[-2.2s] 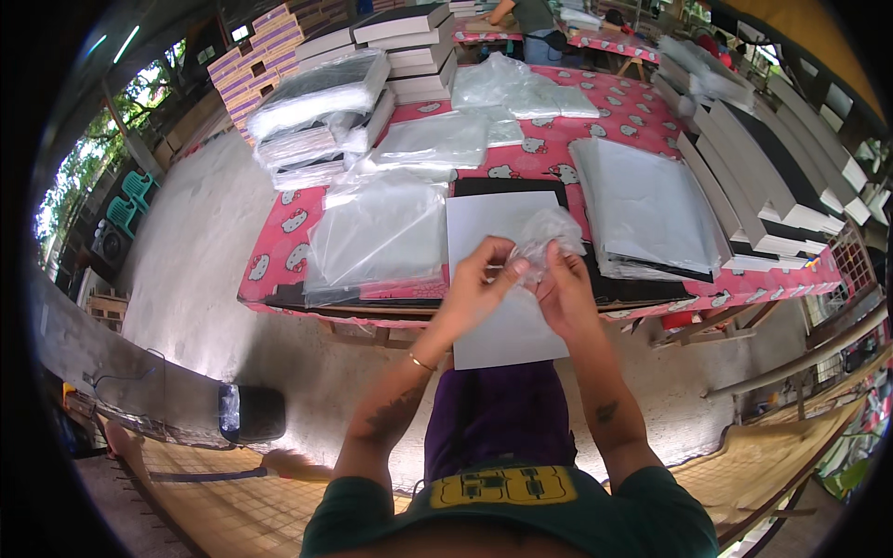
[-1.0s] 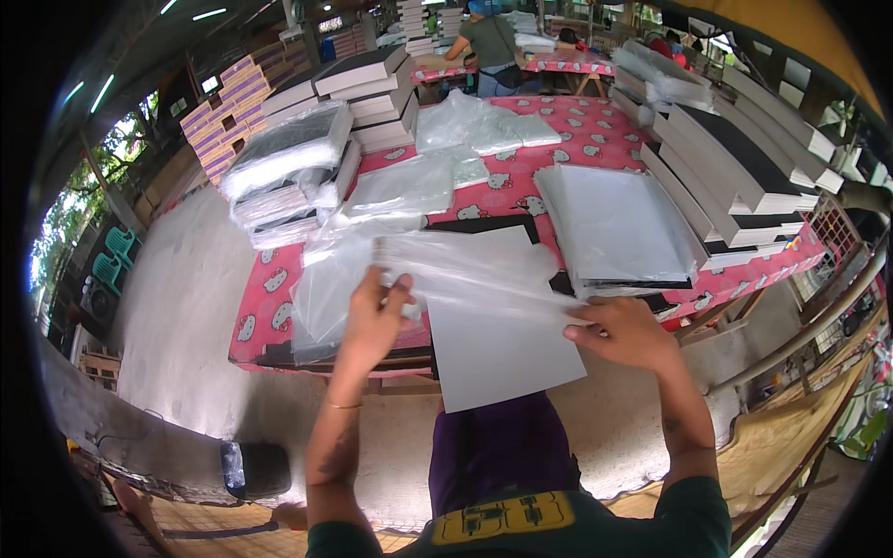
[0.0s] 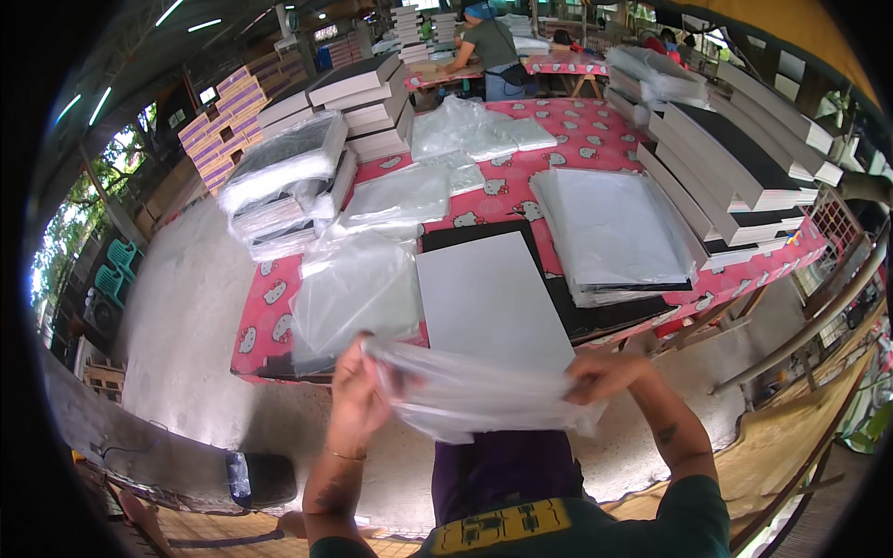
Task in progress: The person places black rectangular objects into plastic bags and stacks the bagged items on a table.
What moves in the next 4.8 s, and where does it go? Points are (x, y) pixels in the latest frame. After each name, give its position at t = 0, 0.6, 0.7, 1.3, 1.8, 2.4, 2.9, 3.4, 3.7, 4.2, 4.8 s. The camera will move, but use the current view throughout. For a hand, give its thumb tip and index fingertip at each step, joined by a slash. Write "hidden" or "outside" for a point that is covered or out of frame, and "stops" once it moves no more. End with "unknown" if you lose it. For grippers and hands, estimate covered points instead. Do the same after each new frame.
black and white board: (493, 310) (493, 310) (493, 310) (490, 324) (477, 213) (447, 185) (576, 165) (610, 224) (615, 231) stops
clear plastic bag: (477, 393) (532, 428) (504, 422) (508, 406) (478, 220) (446, 184) (576, 164) (610, 223) (615, 231) stops
clear plastic bag: (356, 296) (356, 296) (356, 296) (356, 296) (356, 296) (356, 296) (356, 296) (346, 311) (338, 326) (451, 318) (599, 308)
clear plastic bag: hidden hidden hidden hidden hidden hidden hidden hidden hidden (349, 329) (360, 306)
left hand: (395, 367)/(414, 374) (447, 456)/(445, 446) (441, 444)/(440, 429) (443, 419)/(437, 394) (356, 257)/(359, 234) (410, 258)/(402, 244) (537, 307)/(545, 317) (354, 307)/(352, 304) (355, 272)/(355, 277) (336, 304)/(320, 300) (192, 310)/(204, 302)
right hand: (581, 386)/(571, 384) (615, 398)/(593, 388) (596, 406)/(580, 387) (586, 382)/(584, 368) (607, 219)/(588, 200) (590, 283)/(582, 280) (640, 231)/(650, 231) (680, 253)/(677, 256) (453, 331)/(440, 333) (557, 261)/(545, 254) (700, 274)/(688, 260)

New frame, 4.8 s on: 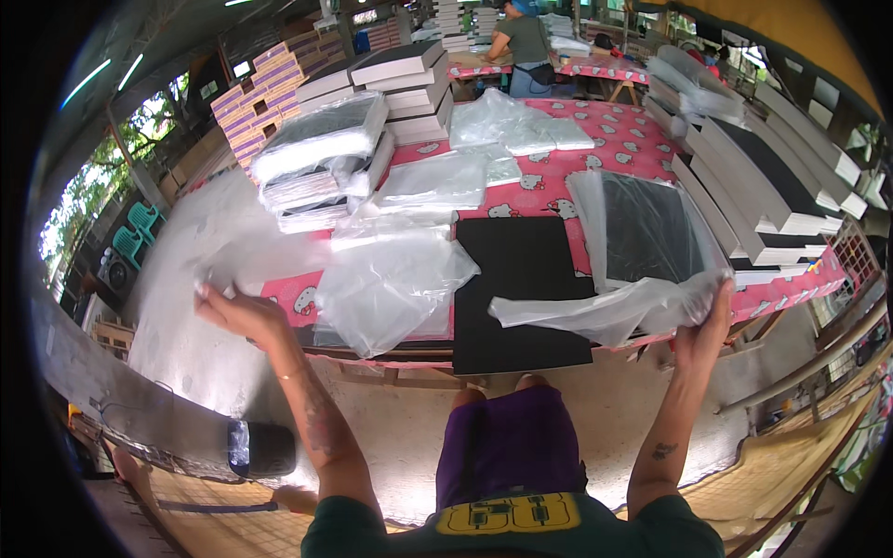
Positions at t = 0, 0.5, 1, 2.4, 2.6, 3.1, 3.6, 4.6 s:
black and white board: (519, 279) (519, 279) (519, 279) (519, 279) (519, 279) (510, 305) (534, 316) (512, 209)
clear plastic bag: (621, 307) (490, 351) (524, 378) (512, 395) (523, 389) (498, 394) (514, 401) (522, 221)
left hand: (205, 282)/(218, 274) (451, 304)/(454, 313) (463, 364)/(467, 355) (397, 373)/(411, 371) (441, 395)/(444, 378) (415, 394)/(401, 362) (427, 399)/(430, 382) (427, 242)/(414, 215)
right hand: (718, 283)/(706, 269) (497, 327)/(497, 319) (554, 361)/(536, 339) (600, 393)/(585, 385) (584, 383)/(584, 362) (563, 395)/(566, 364) (583, 395)/(589, 372) (594, 244)/(602, 216)

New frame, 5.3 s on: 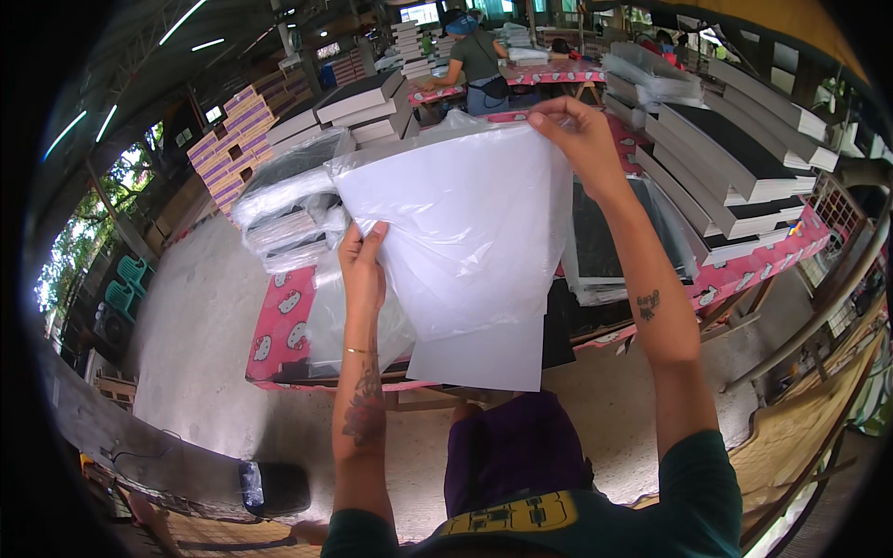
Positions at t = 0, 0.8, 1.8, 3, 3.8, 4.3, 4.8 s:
black and white board: (467, 230) (410, 165) (403, 167) (646, 218) (618, 222) stops
clear plastic bag: (467, 230) (410, 165) (404, 167) (646, 218) (618, 222) stops
clear plastic bag: (335, 314) (335, 314) (335, 314) (392, 295) (404, 307) stops
left hand: (380, 224)/(381, 211) (405, 266)/(404, 254) (399, 290)/(395, 281) (421, 308)/(418, 294) (443, 312)/(439, 323) (460, 314)/(450, 321) (397, 308)/(399, 315)
right hand: (534, 120)/(535, 112) (583, 250)/(572, 249) (569, 205)/(563, 196) (675, 248)/(681, 241) (475, 319)/(475, 322) (489, 319)/(484, 301) (509, 311)/(499, 294)

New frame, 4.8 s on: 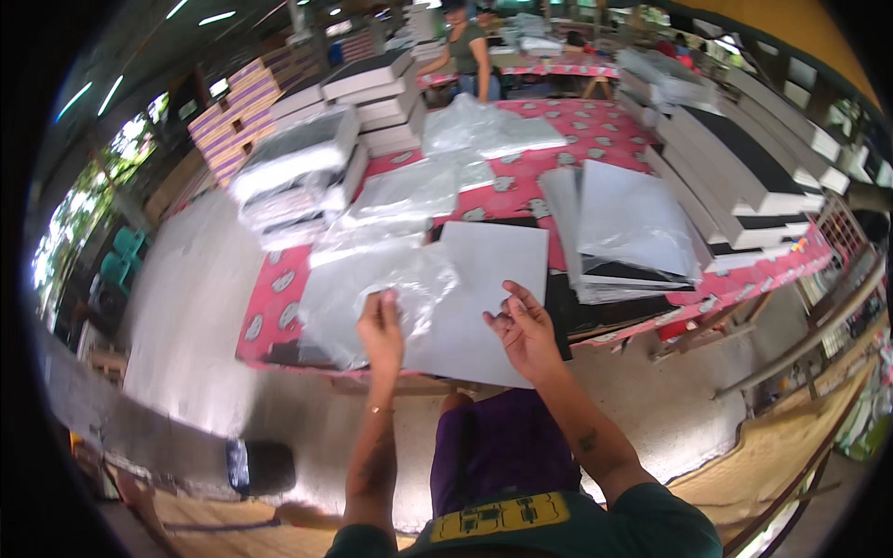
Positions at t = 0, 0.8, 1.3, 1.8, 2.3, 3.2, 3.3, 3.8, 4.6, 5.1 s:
black and white board: (477, 300) (477, 300) (477, 300) (477, 300) (477, 300) (480, 302) (484, 307) (478, 211) (473, 169) (623, 194)
clear plastic bag: (398, 290) (448, 310) (490, 277) (455, 407) (524, 389) (471, 382) (483, 386) (477, 216) (473, 170) (624, 198)
left hand: (394, 294)/(396, 301) (382, 324)/(368, 300) (394, 305)/(390, 298) (378, 336)/(417, 340) (424, 428)/(442, 418) (399, 373)/(401, 363) (409, 384)/(412, 372) (362, 253)/(364, 227) (412, 242)/(418, 233) (461, 318)/(467, 317)
right hand: (510, 305)/(500, 286) (540, 308)/(529, 300) (575, 305)/(585, 295) (563, 425)/(543, 425) (622, 361)/(579, 355) (541, 380)/(543, 369) (558, 380)/(557, 369) (603, 218)/(585, 203) (630, 277)/(618, 259) (670, 244)/(676, 251)

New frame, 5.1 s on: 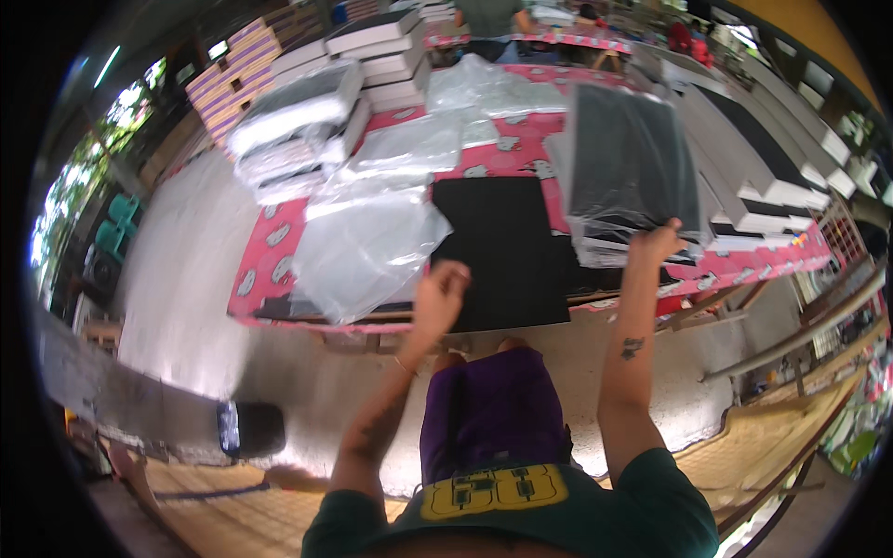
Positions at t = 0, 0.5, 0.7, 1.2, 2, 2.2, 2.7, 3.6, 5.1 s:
black and white board: (631, 160) (633, 193) stops
clear plastic bag: (631, 165) (633, 193) stops
clear plastic bag: (366, 251) (369, 240) (377, 251) (432, 233) (502, 218) (500, 234) (520, 247) (505, 296) (471, 367)
clear plastic bag: hidden hidden hidden hidden (349, 245) (369, 237) (368, 239) (345, 258) (345, 258)
left hand: (459, 273)/(465, 272) (374, 236)/(373, 238) (386, 228)/(387, 232) (350, 208)/(329, 200) (352, 288)/(347, 276) (435, 253)/(436, 240) (376, 234)/(365, 231) (460, 306)/(474, 283) (370, 367)/(387, 343)
right hand: (674, 215)/(680, 224) (573, 233)/(583, 219) (408, 293)/(406, 234) (478, 241)/(467, 236) (584, 235)/(571, 232) (500, 260)/(493, 242) (570, 241)/(567, 239) (501, 379)/(487, 367) (565, 378)/(553, 366)

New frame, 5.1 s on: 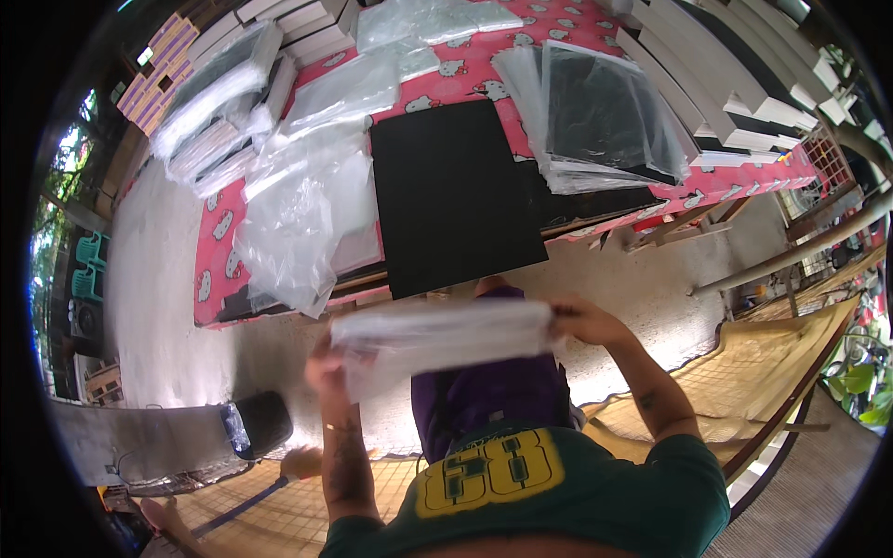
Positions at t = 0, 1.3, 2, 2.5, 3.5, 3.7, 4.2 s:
black and white board: (453, 198) (413, 102) (446, 27) (583, 83) (583, 102) stops
clear plastic bag: (440, 339) (412, 110) (445, 25) (583, 83) (583, 102) stops
clear plastic bag: (296, 234) (296, 234) (296, 234) (296, 234) (393, 204) (413, 200) (428, 234)
left hand: (334, 355)/(348, 322) (337, 227)/(345, 220) (403, 183)/(400, 178) (395, 238)/(394, 228) (393, 221)/(391, 231) (380, 208)/(383, 225) (367, 255)/(366, 243)
right hand: (551, 324)/(536, 312) (540, 173)/(530, 172) (580, 163)/(568, 163) (617, 140)/(614, 144) (424, 225)/(415, 226) (448, 221)/(437, 221) (462, 268)/(438, 246)

